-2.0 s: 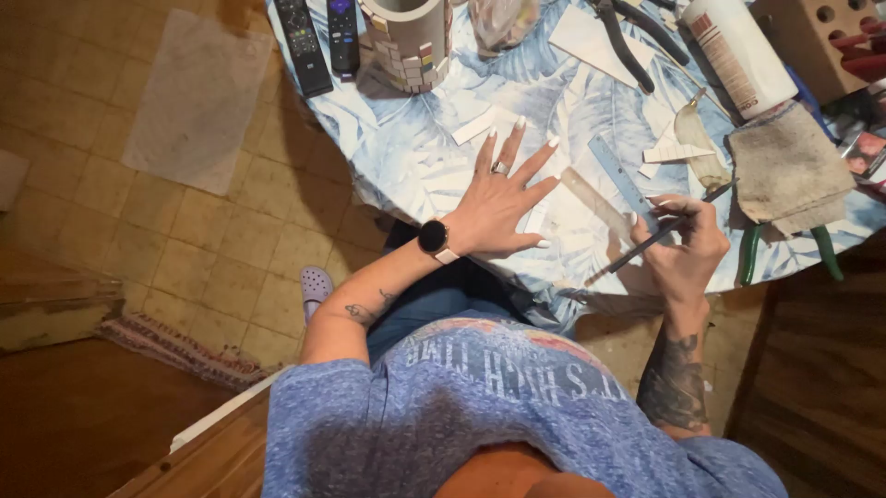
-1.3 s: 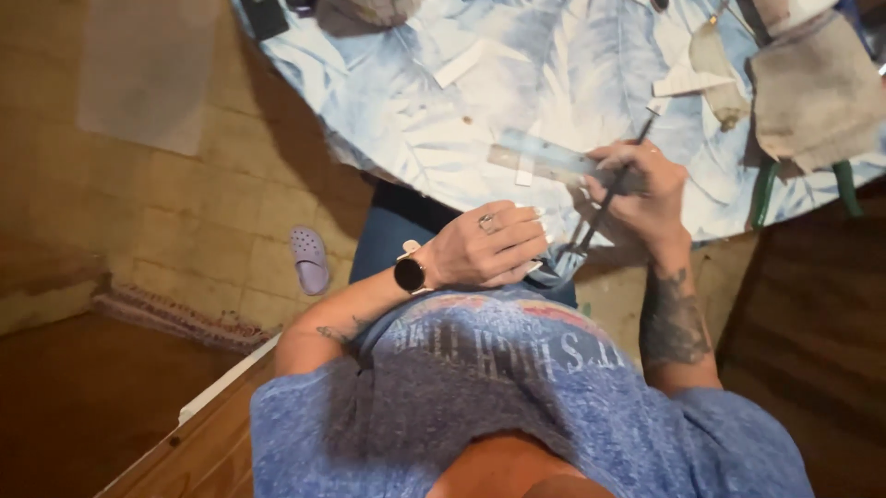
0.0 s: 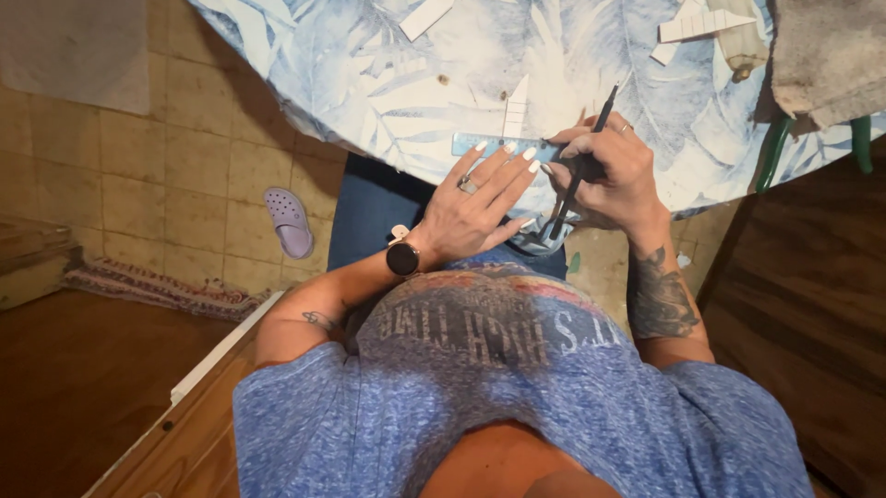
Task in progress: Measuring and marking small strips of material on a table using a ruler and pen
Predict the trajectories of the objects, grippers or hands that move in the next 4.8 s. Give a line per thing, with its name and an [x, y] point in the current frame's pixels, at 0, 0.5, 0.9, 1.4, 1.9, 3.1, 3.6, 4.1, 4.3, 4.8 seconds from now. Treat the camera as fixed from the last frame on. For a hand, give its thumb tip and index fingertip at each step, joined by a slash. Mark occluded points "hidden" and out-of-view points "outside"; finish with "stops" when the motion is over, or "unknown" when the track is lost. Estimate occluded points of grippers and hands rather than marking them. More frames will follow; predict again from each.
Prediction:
blue plastic ruler: [533, 151] [533, 151] [534, 150] [530, 151] [529, 150] [533, 156] [669, 171] [723, 149] [684, 137] [639, 124]
black pen: [584, 165] [584, 162] [613, 123] [593, 138] [591, 144] [586, 152] [717, 206] [784, 196] [763, 176] [720, 169]
white strip with pointed end: [516, 112] [516, 112] [516, 112] [516, 112] [516, 112] [516, 112] [537, 108] [640, 38] stops
white strip with slanted end: [426, 17] [426, 17] [426, 17] [426, 17] [426, 17] [426, 17] [426, 17] [426, 17] [426, 17] [519, 152]
left hand: [529, 217]/[533, 170] [528, 215]/[532, 171] [530, 215]/[532, 169] [530, 220]/[529, 173] [530, 219]/[528, 173] [476, 163]/[490, 156] [532, 140]/[535, 85] [565, 74]/[581, 2] [428, 35]/[397, 3] [493, 148]/[498, 136]
right hand: [549, 163]/[567, 160] [548, 163]/[569, 160] [549, 158]/[576, 123] [538, 136]/[536, 132] [537, 135]/[535, 134] [556, 168]/[558, 149] [688, 194]/[724, 179] [738, 178]/[789, 185] [708, 170]/[756, 168] [665, 161]/[708, 158]

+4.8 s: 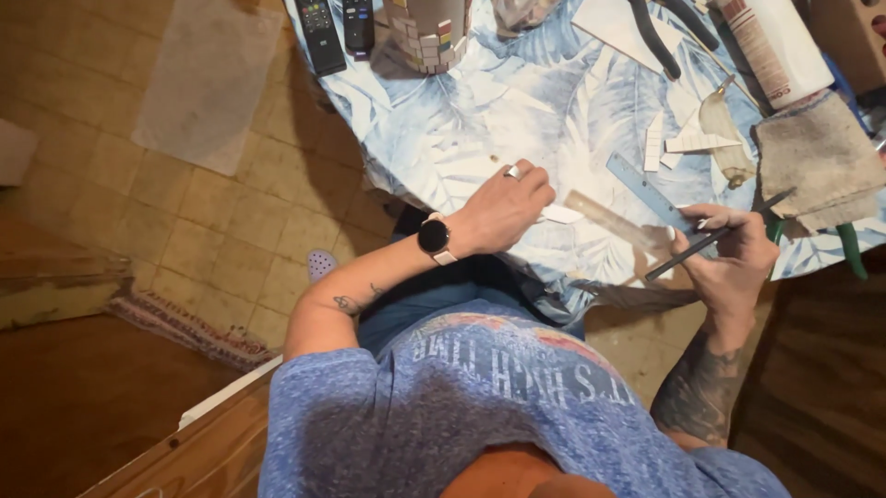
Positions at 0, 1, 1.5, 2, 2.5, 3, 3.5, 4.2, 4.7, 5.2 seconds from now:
blue plastic ruler: [653, 198] [592, 206] [587, 216] [592, 228] [592, 226] [593, 228] stops
black pen: [720, 235] [653, 226] [659, 234] [659, 241] [654, 242] [653, 242] [678, 229] [624, 217] stops
left hand: [535, 210]/[540, 200] [548, 265]/[558, 242] [544, 275]/[557, 259] [561, 274]/[573, 252] [566, 274]/[574, 242] stops
right hand: [675, 228]/[709, 226] [605, 224]/[645, 229] [600, 230]/[649, 238] [607, 240]/[646, 248] [606, 239]/[642, 250] [607, 236]/[638, 248] [685, 210]/[661, 192] [584, 202]/[577, 206] stops

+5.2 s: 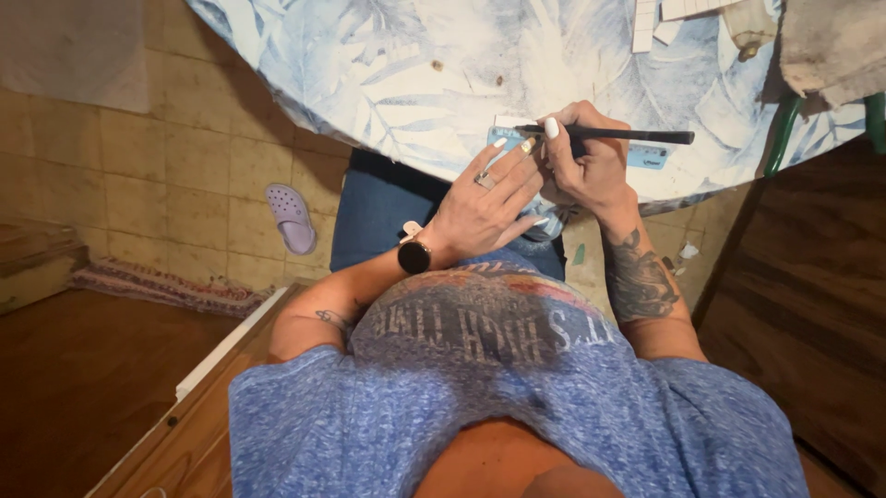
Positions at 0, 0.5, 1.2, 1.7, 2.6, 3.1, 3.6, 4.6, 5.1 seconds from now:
black pen: [604, 133] [631, 140] [634, 137] [635, 142] [630, 146] [630, 147] [633, 140] [617, 141] [616, 139]
right hand: [548, 120]/[543, 124] [572, 123]/[566, 124] [574, 124]/[564, 131] [573, 126]/[566, 124] [575, 128]/[576, 118] [571, 130]/[572, 117] [576, 127]/[577, 118] [563, 133]/[567, 126] [568, 128]/[565, 122]

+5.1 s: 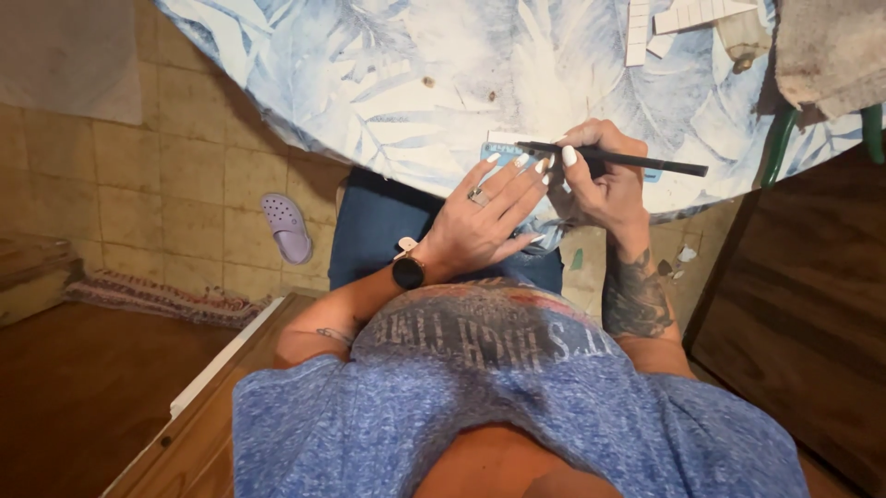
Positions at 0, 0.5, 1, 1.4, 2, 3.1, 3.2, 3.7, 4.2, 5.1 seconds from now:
blue plastic ruler: [565, 163] [564, 163] [563, 163] [569, 165] [569, 164] [571, 167] [575, 175] [672, 121] [559, 158] [561, 149]
black pen: [612, 158] [613, 158] [613, 156] [630, 155] [635, 153] [639, 171] [653, 176] [722, 176] [622, 161] [622, 152]
white strip with slanted end: [518, 138] [518, 138] [518, 138] [518, 138] [518, 138] [518, 138] [518, 138] [535, 152] [539, 135] [539, 135]
left hand: [542, 233]/[545, 184] [544, 233]/[545, 183] [543, 231]/[546, 183] [542, 230]/[547, 183] [543, 227]/[546, 183] [533, 220]/[541, 182] [514, 191]/[520, 150] [543, 197]/[506, 175] [553, 225]/[556, 183] [554, 222]/[560, 171]
right hand: [563, 147]/[560, 140] [563, 148]/[561, 143] [562, 147]/[561, 142] [583, 142]/[579, 143] [588, 141]/[585, 143] [596, 178]/[620, 178] [615, 177]/[634, 187] [698, 162]/[721, 163] [570, 172]/[606, 173] [571, 161]/[602, 164]

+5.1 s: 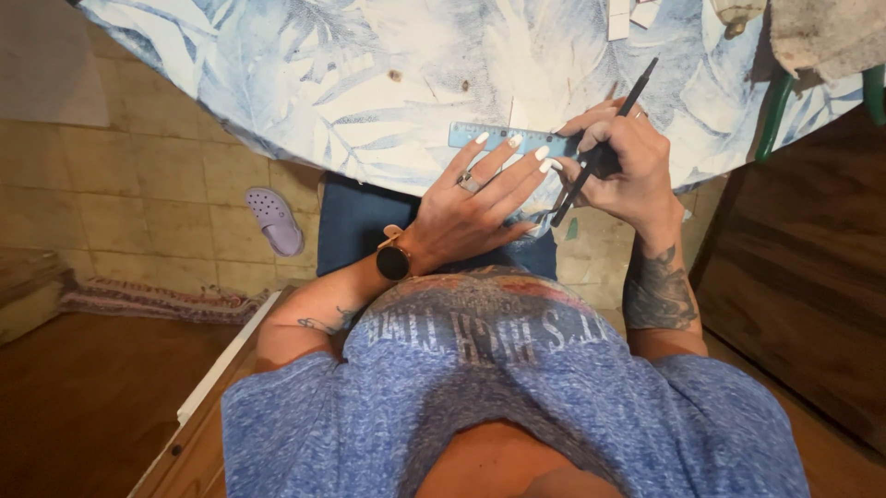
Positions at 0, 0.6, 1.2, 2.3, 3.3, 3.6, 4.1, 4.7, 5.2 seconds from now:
blue plastic ruler: [540, 142] [542, 145] [538, 143] [538, 154] [534, 166] [534, 164] [533, 164] [533, 164] [531, 179]
black pen: [605, 142] [679, 130] [617, 139] [674, 134] [656, 144] [645, 146] [608, 155] [640, 159] [635, 160]
left hand: [537, 221]/[540, 167] [540, 229]/[541, 169] [534, 222]/[540, 167] [531, 229]/[534, 178] [527, 235]/[532, 189] [525, 234]/[533, 190] [526, 231]/[535, 188] [523, 233]/[533, 188] [519, 245]/[529, 199]
right hand: [552, 155]/[585, 157] [679, 123]/[649, 64] [578, 121]/[560, 127] [636, 112]/[612, 121] [618, 127]/[600, 136] [607, 132]/[591, 139] [566, 142]/[552, 148] [596, 143]/[580, 151] [597, 145]/[577, 153]

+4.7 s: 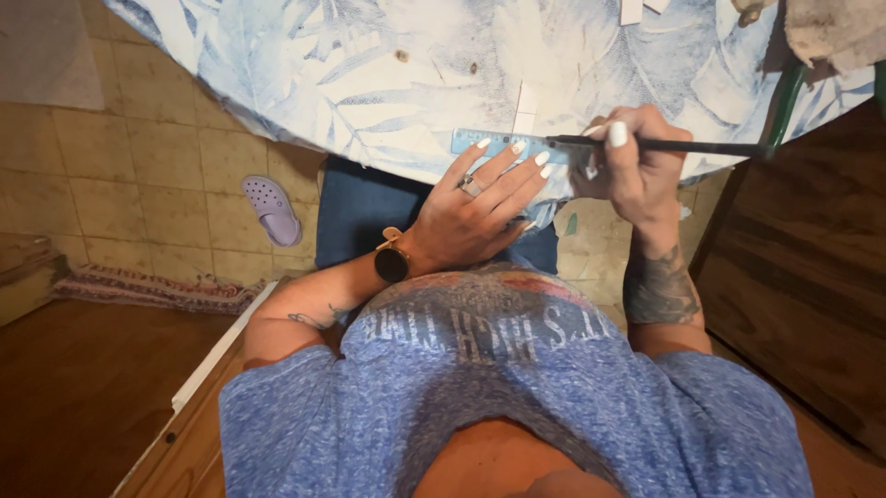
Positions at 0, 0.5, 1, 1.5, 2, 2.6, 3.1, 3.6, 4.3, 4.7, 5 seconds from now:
blue plastic ruler: [545, 149] [543, 164] [543, 161] [543, 162] [544, 164] [545, 163] [550, 166] [550, 183] [736, 120] outside outside
black pen: [655, 145] [649, 147] [641, 147] [623, 153] [617, 155] [628, 162] [669, 159] [625, 170] [771, 196] outside outside
white strip with slanted end: [526, 111] [526, 111] [526, 111] [526, 111] [526, 111] [526, 111] [526, 111] [526, 111] [536, 116] [521, 92] [485, 85]
left hand: [533, 220]/[545, 173] [529, 232]/[539, 185] [525, 223]/[543, 181] [524, 221]/[541, 184] [521, 220]/[541, 184] [522, 219]/[546, 182] [485, 167]/[502, 152] [489, 188]/[504, 182] [542, 149]/[570, 45] [539, 133]/[557, 33] [501, 127]/[505, 22]
right hand: [610, 128]/[593, 138] [611, 130]/[590, 139] [605, 128]/[586, 137] [580, 137]/[565, 146] [576, 141]/[560, 146] [579, 147]/[564, 153] [624, 145]/[597, 152] [585, 177]/[576, 152] [738, 165]/[767, 175] outside outside

